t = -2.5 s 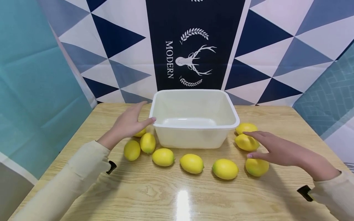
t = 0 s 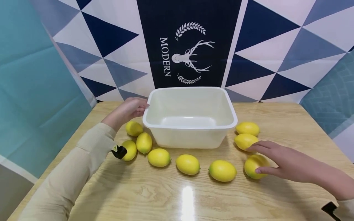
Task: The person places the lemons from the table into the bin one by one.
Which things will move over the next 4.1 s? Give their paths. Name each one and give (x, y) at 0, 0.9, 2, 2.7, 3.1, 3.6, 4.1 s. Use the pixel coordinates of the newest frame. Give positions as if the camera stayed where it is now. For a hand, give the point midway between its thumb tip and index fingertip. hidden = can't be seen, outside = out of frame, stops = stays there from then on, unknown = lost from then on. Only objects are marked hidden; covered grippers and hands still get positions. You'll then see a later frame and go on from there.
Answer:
right hand: (256, 162) (260, 170) (256, 172) (259, 173) (254, 172) (252, 173) (253, 167)

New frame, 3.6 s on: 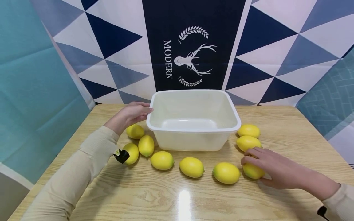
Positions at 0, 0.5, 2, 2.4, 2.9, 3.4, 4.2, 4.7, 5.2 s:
yellow lemon: (255, 168) (254, 163) (263, 149) (262, 145) (259, 140) (260, 134) (257, 119) (248, 112) (238, 108)
right hand: (256, 174) (256, 168) (263, 155) (262, 150) (261, 145) (262, 139) (258, 126) (250, 119) (241, 113)

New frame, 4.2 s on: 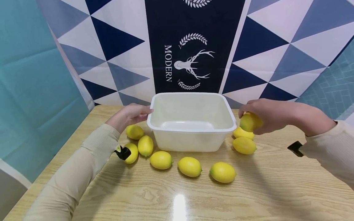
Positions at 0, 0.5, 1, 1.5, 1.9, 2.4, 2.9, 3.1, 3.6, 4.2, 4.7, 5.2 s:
yellow lemon: (252, 122) (243, 115) (234, 110) (224, 104) (217, 102) (214, 103) (208, 106) (208, 108) (211, 111) (208, 126) stops
right hand: (252, 128) (245, 121) (236, 116) (226, 109) (220, 107) (215, 106) (210, 110) (209, 112) (212, 115) (213, 109) (223, 107) (229, 112)

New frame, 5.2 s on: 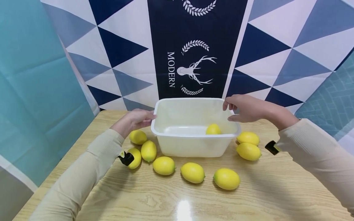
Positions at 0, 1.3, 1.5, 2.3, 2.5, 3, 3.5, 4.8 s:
right hand: (232, 116) (255, 121) (255, 126) (252, 141) (251, 144) (251, 151) (248, 153) (248, 152)

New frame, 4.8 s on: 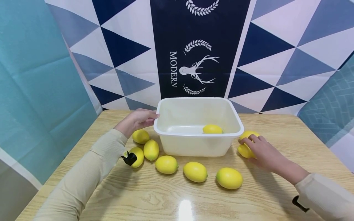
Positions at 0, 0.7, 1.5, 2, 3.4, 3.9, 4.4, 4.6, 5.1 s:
yellow lemon: (249, 151) (249, 156) (247, 154) (248, 159) (250, 161) (252, 159) (255, 155) (256, 153) (258, 148)
right hand: (250, 152) (249, 159) (247, 157) (249, 163) (253, 163) (256, 161) (257, 158) (258, 157) (261, 154)

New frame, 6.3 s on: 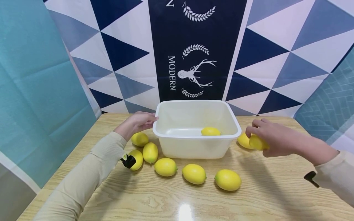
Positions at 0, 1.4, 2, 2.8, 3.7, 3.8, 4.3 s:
yellow lemon: (259, 142) (252, 128) (243, 124) (233, 121) (223, 118) (222, 117) (218, 116)
right hand: (262, 147) (254, 133) (246, 131) (236, 127) (226, 123) (226, 122) (219, 122)

